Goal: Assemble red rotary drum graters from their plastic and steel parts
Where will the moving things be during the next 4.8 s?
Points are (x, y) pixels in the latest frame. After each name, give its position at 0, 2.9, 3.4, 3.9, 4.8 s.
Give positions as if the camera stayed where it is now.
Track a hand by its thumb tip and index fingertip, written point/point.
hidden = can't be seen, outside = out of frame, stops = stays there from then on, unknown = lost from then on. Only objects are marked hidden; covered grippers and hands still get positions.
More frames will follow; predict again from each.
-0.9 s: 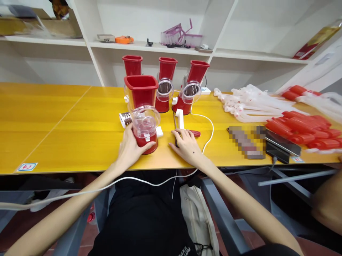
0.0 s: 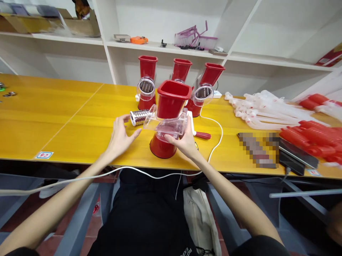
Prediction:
red grater body with clear housing: (169, 119) (150, 117) (150, 116) (150, 116) (134, 108)
steel grating drum with white shaft: (141, 117) (142, 128) (146, 128) (150, 128) (132, 114)
left hand: (141, 130)/(131, 116) (128, 118)/(136, 124) unknown
right hand: (164, 136)/(176, 115) (153, 142)/(153, 124) (153, 142)/(151, 130) (180, 132)/(177, 120) (191, 122)/(195, 120)

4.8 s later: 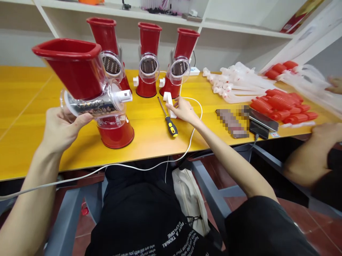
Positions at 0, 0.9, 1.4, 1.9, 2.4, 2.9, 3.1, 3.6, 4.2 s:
red grater body with clear housing: (92, 96) (98, 96) (99, 97) (98, 98) stops
steel grating drum with white shaft: (94, 105) (101, 107) (102, 109) (101, 108) stops
white crank handle with red grip: (171, 107) (159, 85) (156, 124) (150, 116) (148, 114) (146, 114) (147, 113) (149, 112) (146, 113)
left hand: (94, 116)/(91, 110) (98, 117)/(101, 107) (97, 118)/(101, 111) (94, 117)/(100, 109) (93, 117)/(99, 111) (93, 118)/(98, 108) (92, 118)/(95, 111) stops
right hand: (169, 106)/(174, 103) (162, 85)/(155, 87) (144, 131)/(150, 123) (148, 103)/(146, 120) (148, 106)/(146, 121) (147, 109)/(142, 120) (147, 107)/(142, 116) (151, 106)/(148, 118) (148, 109)/(142, 120)

